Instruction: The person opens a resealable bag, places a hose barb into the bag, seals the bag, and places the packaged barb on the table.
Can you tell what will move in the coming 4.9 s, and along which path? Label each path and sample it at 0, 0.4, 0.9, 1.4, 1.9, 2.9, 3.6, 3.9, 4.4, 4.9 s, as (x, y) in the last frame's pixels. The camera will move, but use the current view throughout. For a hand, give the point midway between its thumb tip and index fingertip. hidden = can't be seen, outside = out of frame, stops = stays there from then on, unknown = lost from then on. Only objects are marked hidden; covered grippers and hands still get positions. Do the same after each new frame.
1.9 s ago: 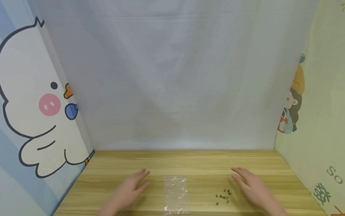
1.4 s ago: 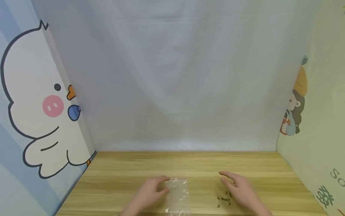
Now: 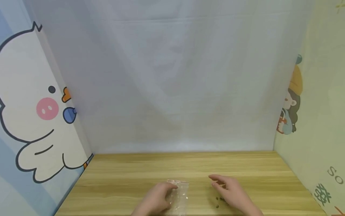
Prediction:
clear resealable bag: (178, 197) (180, 199) (181, 200) (183, 200) (184, 200) (185, 203) (185, 204) stops
left hand: (171, 192) (171, 192) (172, 194) (174, 194) (178, 193) (180, 201) (185, 199) (182, 200) (182, 203) (184, 197)
right hand: (205, 175) (201, 177) (196, 182) (194, 185) (192, 188) (191, 191) (191, 194) (190, 196) (189, 197) (190, 199)

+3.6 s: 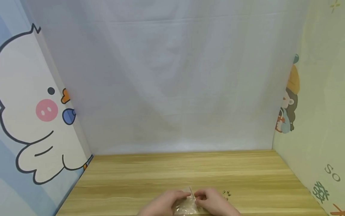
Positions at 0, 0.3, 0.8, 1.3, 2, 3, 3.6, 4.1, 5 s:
clear resealable bag: (185, 203) (185, 204) (185, 204) (187, 205) (186, 207) (185, 210) stops
left hand: (185, 199) (182, 200) (182, 202) (184, 196) (186, 192) (186, 197) stops
right hand: (191, 194) (190, 196) (189, 197) (190, 199) (187, 194) (186, 200) (185, 201) (187, 202) (188, 201)

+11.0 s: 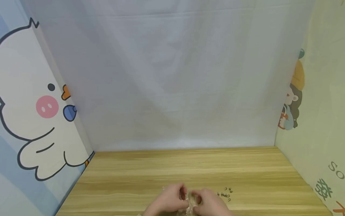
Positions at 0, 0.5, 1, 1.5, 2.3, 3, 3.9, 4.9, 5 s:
right hand: (188, 198) (185, 195) (188, 198) (187, 197) (187, 197) (188, 198) (187, 199) (194, 191) (195, 189)

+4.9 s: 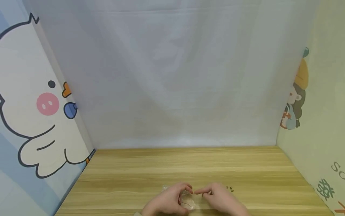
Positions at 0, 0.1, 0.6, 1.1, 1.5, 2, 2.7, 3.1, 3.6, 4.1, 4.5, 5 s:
right hand: (195, 189) (196, 188) (199, 186) (204, 183) (211, 183) (221, 191) (223, 194) (216, 195) (215, 197) stops

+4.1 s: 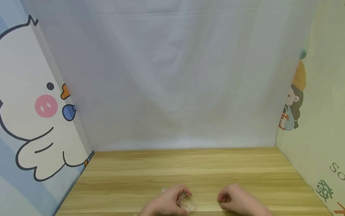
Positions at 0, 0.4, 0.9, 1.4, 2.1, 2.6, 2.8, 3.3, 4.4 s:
small metal hose barb: (220, 203) (219, 204) (220, 204) (219, 205) (205, 204) (193, 202) (190, 202) (187, 201) (185, 201)
right hand: (215, 199) (214, 200) (215, 200) (215, 201) (201, 200) (190, 198) (188, 198) (184, 198) (184, 196)

